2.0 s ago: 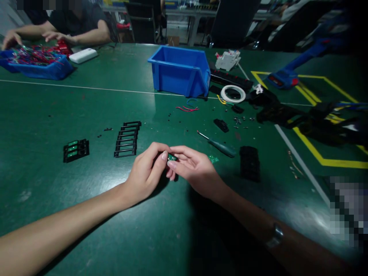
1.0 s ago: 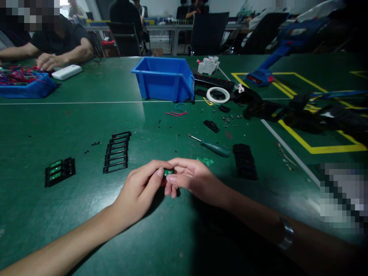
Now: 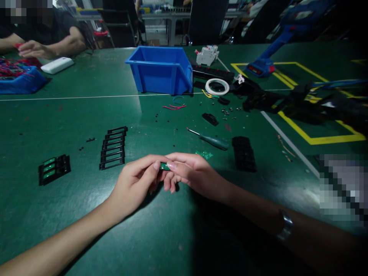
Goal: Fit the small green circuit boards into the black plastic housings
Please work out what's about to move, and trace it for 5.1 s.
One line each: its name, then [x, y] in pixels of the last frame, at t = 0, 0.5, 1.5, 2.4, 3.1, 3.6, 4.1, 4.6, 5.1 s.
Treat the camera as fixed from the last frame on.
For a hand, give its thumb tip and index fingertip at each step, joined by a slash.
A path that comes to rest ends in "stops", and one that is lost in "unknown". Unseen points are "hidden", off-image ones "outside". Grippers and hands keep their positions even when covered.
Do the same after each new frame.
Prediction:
small green circuit board with black plastic housing: [164, 166] [164, 165] [170, 173] [170, 177] [170, 174] [170, 175] [169, 177] stops
left hand: [161, 164]/[171, 163] [162, 162]/[171, 162] [166, 171]/[179, 171] [166, 174]/[177, 180] [166, 173]/[178, 173] [173, 179]/[180, 173] [173, 183]/[175, 176] [170, 183]/[174, 178] [170, 182]/[173, 178]
right hand: [166, 164]/[156, 169] [167, 160]/[154, 164] [176, 166]/[162, 168] [176, 172]/[162, 174] [177, 168]/[168, 181] [178, 169]/[164, 173] [177, 170]/[163, 176] [177, 172]/[162, 180] [176, 173]/[166, 181]

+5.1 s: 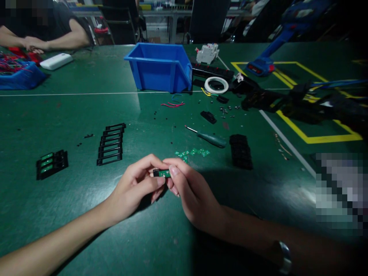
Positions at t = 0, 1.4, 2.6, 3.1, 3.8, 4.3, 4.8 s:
left hand: [165, 177]/[168, 173] [166, 177]/[168, 173] [167, 174]/[169, 172] [166, 174]/[174, 170] [161, 168]/[172, 171] [160, 170]/[173, 171] [157, 165]/[170, 171]
right hand: [171, 167]/[162, 176] [172, 166]/[162, 177] [172, 165]/[157, 166] [172, 164]/[160, 171] [169, 166]/[156, 169] [172, 169]/[156, 165] [172, 164]/[165, 183]

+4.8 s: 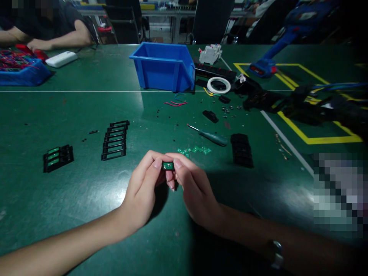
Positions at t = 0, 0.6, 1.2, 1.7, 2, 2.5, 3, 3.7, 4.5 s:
left hand: [162, 160]/[174, 166] [170, 169]/[178, 160] [168, 171]/[176, 164] [163, 167]/[175, 165] [163, 167]/[177, 163] [163, 164]/[177, 162] stops
right hand: [176, 159]/[169, 177] [172, 170]/[162, 161] [171, 172]/[161, 166] [170, 171]/[161, 171] [171, 170]/[162, 171] [174, 166]/[169, 178] [175, 165]/[168, 178] [174, 166]/[170, 180] [175, 165]/[166, 174]

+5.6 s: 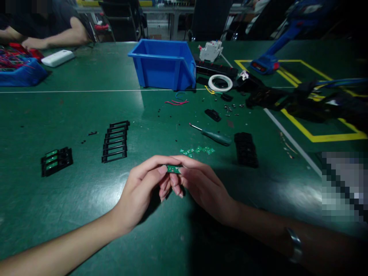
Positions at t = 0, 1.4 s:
right hand: [180, 167]/[175, 181] [180, 167]/[167, 173]

